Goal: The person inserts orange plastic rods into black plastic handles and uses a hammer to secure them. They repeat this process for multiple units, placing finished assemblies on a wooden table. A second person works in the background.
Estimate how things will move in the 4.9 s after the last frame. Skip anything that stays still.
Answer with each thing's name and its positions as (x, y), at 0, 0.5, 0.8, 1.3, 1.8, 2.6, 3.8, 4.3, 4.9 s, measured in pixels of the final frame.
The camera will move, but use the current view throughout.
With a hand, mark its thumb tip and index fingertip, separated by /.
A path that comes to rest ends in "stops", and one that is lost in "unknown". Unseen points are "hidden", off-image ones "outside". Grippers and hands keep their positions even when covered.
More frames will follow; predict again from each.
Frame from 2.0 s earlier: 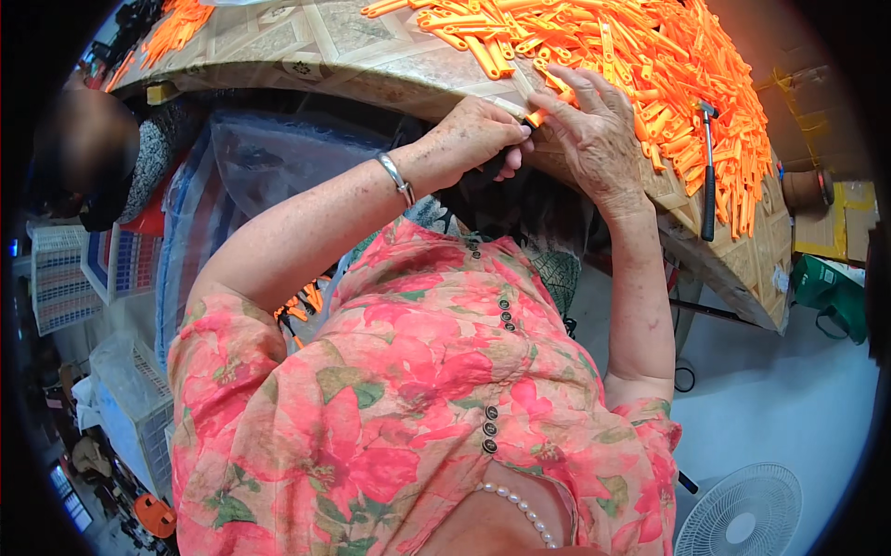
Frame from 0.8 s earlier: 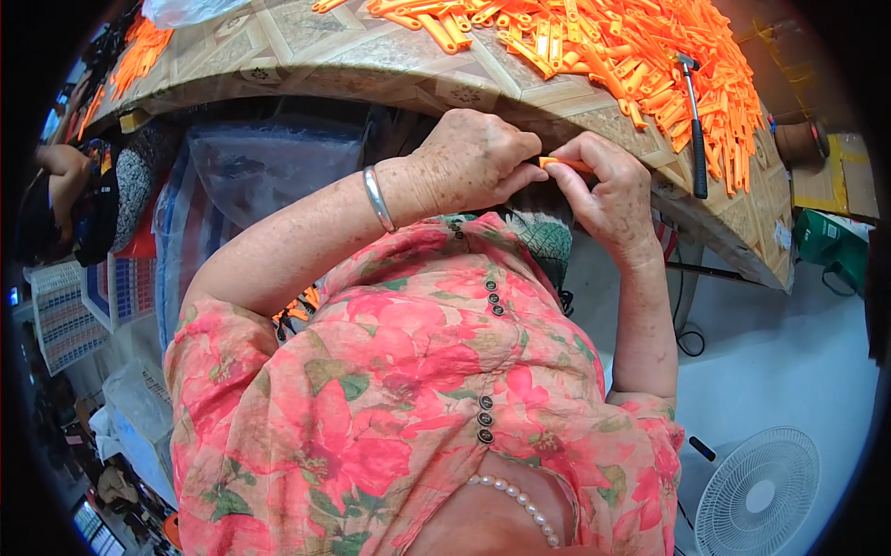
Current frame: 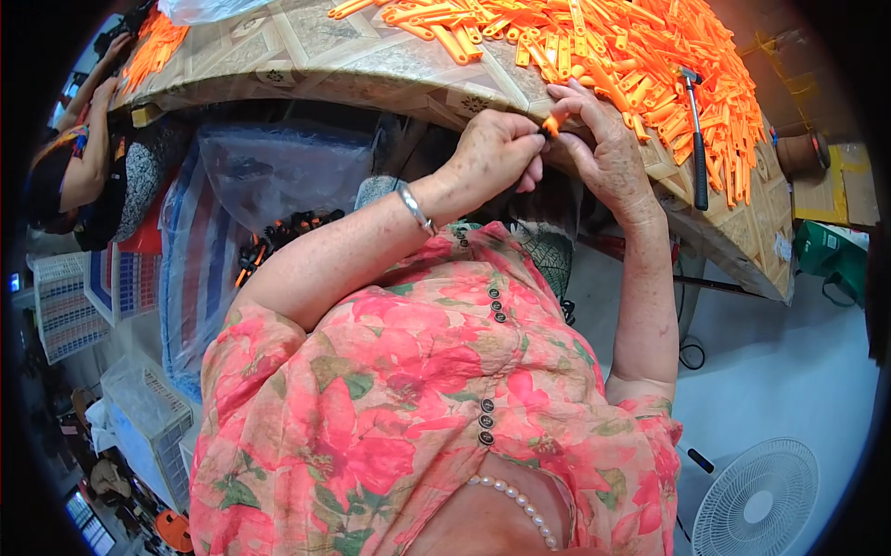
black plastic pasta spoon: (539, 138) (548, 156) (570, 199) (569, 216) (589, 240) (591, 254) (581, 205) (564, 177) (569, 193)
orange plastic handle: (553, 125) (561, 151) (583, 202) (606, 223) (625, 243) (624, 265) (607, 214) (603, 185) (611, 205)
left hand: (546, 138)/(548, 154) (553, 160)/(555, 174) (565, 205)/(557, 201) (561, 225)/(558, 210) (584, 244)/(573, 255) (583, 253)/(573, 259) (576, 217)/(573, 201) (564, 190)/(555, 173) (561, 206)/(566, 186)
right hand: (562, 132)/(556, 112) (570, 159)/(551, 129) (591, 203)/(581, 180) (587, 221)/(593, 219) (609, 245)/(612, 233) (608, 267)/(613, 255) (603, 214)/(605, 211) (589, 186)/(595, 177) (590, 206)/(595, 200)

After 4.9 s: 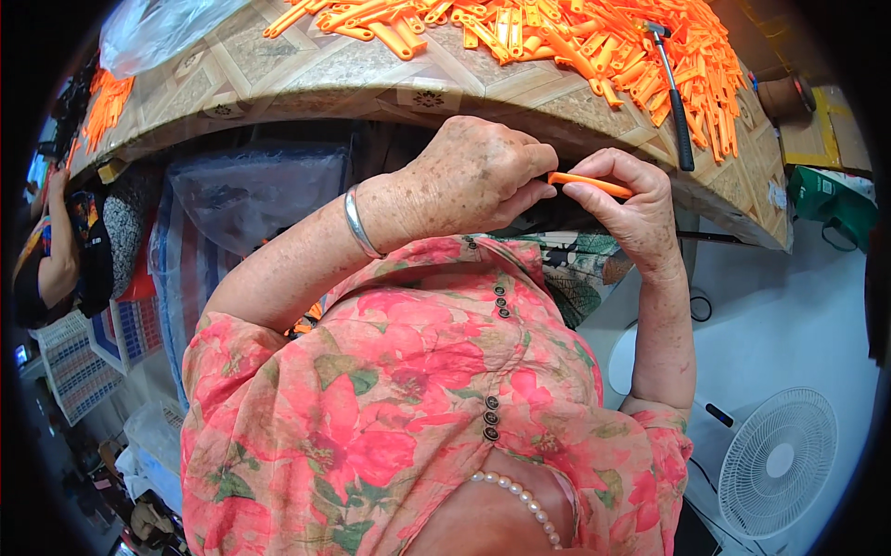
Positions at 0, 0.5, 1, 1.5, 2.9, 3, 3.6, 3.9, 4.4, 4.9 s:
black plastic pasta spoon: (543, 178) (547, 178) (519, 148) (510, 155) stops
orange plastic handle: (590, 183) (598, 182) (560, 109) (547, 95) (553, 94) (549, 93) (542, 86) (539, 89) (545, 79) (542, 80)
small hammer with black grip: (675, 93) (675, 93) (675, 93) (675, 93) (681, 87) (685, 79) (605, 142) (599, 137) (579, 149) (584, 144)
left hand: (537, 192)/(539, 171) (549, 197)/(546, 177) (528, 149)/(546, 140) (527, 136)/(541, 134) (531, 130)/(545, 133) (528, 130)/(543, 132) (528, 125)/(540, 125) stops
right hand: (567, 188)/(572, 180) (585, 187)/(587, 183) (556, 117)/(560, 117) (553, 102)/(579, 79) (682, 115)/(691, 86) (683, 118)/(694, 79) (611, 208)/(612, 151) (610, 203)/(611, 143) (594, 206)/(591, 150) (599, 203)/(597, 144)

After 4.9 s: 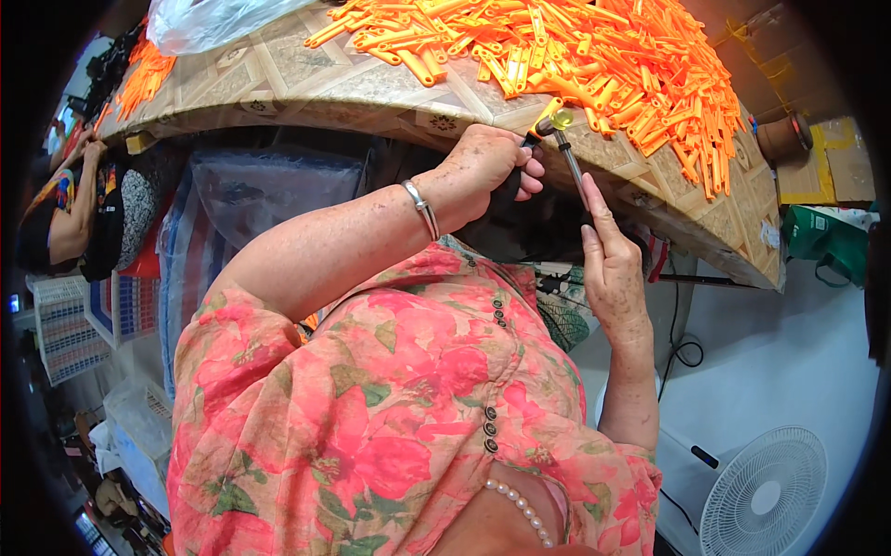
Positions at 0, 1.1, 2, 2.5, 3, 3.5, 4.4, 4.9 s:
black plastic pasta spoon: (511, 181) (509, 184) (512, 181) (510, 181) (536, 184) (584, 184) (536, 116) (566, 112)
orange plastic handle: (546, 115) (545, 117) (546, 117) (545, 116) (598, 118) (635, 201) (574, 187) (610, 214)
small hammer with black grip: (575, 171) (572, 179) (598, 164) (571, 174) (746, 214) (728, 197) stops
left hand: (528, 156)/(537, 157) (527, 155)/(536, 155) (527, 151)/(538, 157) (526, 150)/(537, 155) (561, 160)/(580, 158) (555, 175)/(599, 165) (551, 154)/(590, 160) (568, 150)/(531, 72)
right hand: (588, 230)/(590, 175) (584, 236)/(589, 181) (603, 227)/(611, 172) (582, 229)/(581, 176) (731, 222)/(750, 214) (693, 208)/(632, 182) (599, 188)/(573, 181) (591, 199)/(592, 190)

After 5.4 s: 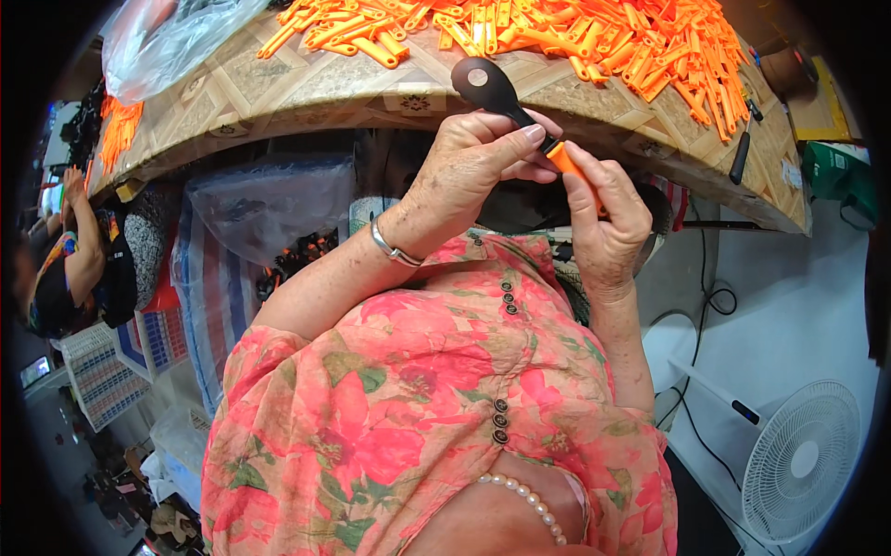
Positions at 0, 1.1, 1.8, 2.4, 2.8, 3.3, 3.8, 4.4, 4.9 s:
black plastic pasta spoon: (498, 100) (494, 108) (434, 94) (427, 93) (401, 102) (403, 99) (385, 99) (396, 95) (439, 90)
orange plastic handle: (576, 174) (558, 162) (527, 132) (523, 124) (497, 125) (500, 119) (486, 116) (501, 112) (546, 132)
orange plastic handle half: hidden hidden hidden hidden hidden hidden (538, 17) (511, 105) (577, 122)
left hand: (537, 128)/(555, 132) (548, 165)/(553, 142) (488, 115)/(494, 107) (485, 111)/(489, 102) (458, 114)/(463, 102) (460, 109)/(465, 100) (445, 106)/(450, 99) (461, 109)/(467, 96) (502, 118)/(507, 103)
right hand: (563, 175)/(569, 145) (555, 162)/(557, 169) (577, 59)/(586, 46) (523, 8)/outside outside (565, 13)/outside (527, 23)/(527, 9) (539, 123)/(506, 87) (580, 137)/(576, 111)

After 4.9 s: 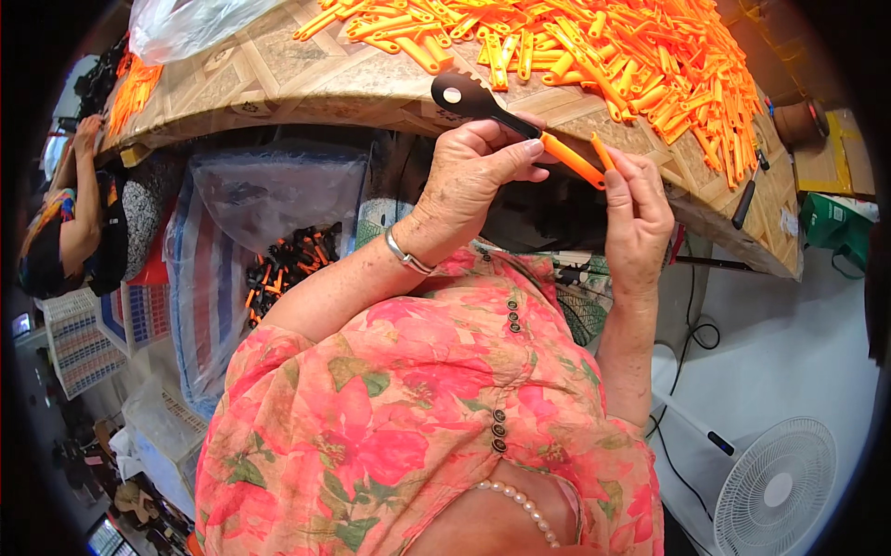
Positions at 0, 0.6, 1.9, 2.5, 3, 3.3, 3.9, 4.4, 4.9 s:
black plastic pasta spoon: (477, 104) (509, 99) (490, 116) (490, 120) (489, 109) (501, 115) (488, 206) (485, 191) (499, 175)
orange plastic handle: (574, 161) (602, 166) (574, 168) (568, 170) (574, 186) (562, 191) (596, 201) (544, 121) (537, 101)
orange plastic handle half: (604, 156) (588, 170) (570, 175) (564, 170) (573, 188) (560, 191) (596, 204) (544, 121) (537, 101)
small hammer with black grip: (750, 188) (750, 188) (750, 188) (750, 188) (750, 188) (750, 188) (750, 188) (753, 175) (754, 170)
left hand: (535, 142)/(540, 127) (552, 139)/(572, 130) (538, 141)/(552, 142) (541, 149)/(556, 145) (547, 158)/(556, 146) (549, 175)/(558, 164) (520, 130)/(568, 193) (516, 153)/(528, 147) (523, 137)/(531, 143)
right hand: (605, 171)/(604, 145) (592, 172)/(598, 150) (568, 184)/(576, 154) (558, 180)/(567, 150) (565, 192)/(570, 175) (557, 194)/(562, 192) (597, 197)/(601, 186) (737, 166)/(757, 152) (733, 191)/(746, 171)

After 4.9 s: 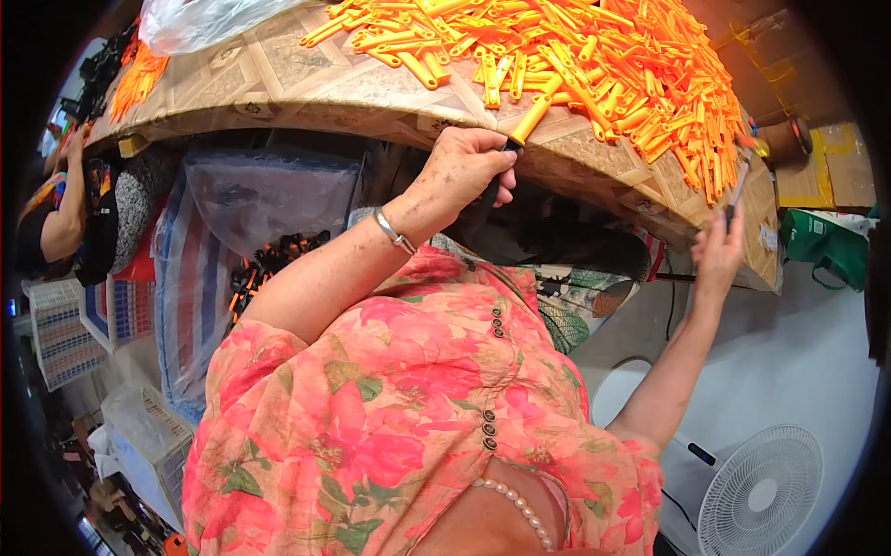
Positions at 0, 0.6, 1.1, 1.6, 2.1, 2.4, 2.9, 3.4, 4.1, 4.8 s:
black plastic pasta spoon: (490, 188) (495, 170) (496, 173) (496, 176) (498, 174) (497, 174) (499, 174) (498, 175) (565, 213) (319, 212)
orange plastic handle: (530, 120) (531, 116) (532, 114) (534, 105) (529, 115) (533, 106) (535, 104) (534, 102) (627, 186) (324, 134)
orange plastic handle half: (530, 120) (531, 116) (532, 114) (534, 105) (529, 115) (533, 106) (535, 104) (534, 102) (627, 186) (324, 134)
small hammer with black grip: (737, 192) (568, 163) (578, 157) (562, 171) (568, 161) (558, 166) (593, 160) (548, 170) (670, 202) (705, 199)
left hand: (515, 153)/(522, 159) (516, 145)/(520, 152) (516, 144)/(523, 150) (514, 145)/(522, 153) (517, 143)/(524, 154) (516, 142)/(521, 152) (518, 140)/(524, 151) (516, 144)/(523, 154) (572, 214)/(586, 199) (325, 175)/(332, 168)
right hand: (715, 211)/(728, 193) (581, 217)/(581, 170) (581, 216)/(590, 165) (579, 224)/(577, 178) (577, 221)/(584, 169) (573, 225)/(576, 172) (585, 222)/(597, 171) (564, 223)/(566, 174) (644, 204)/(646, 190) (687, 218)/(700, 202)

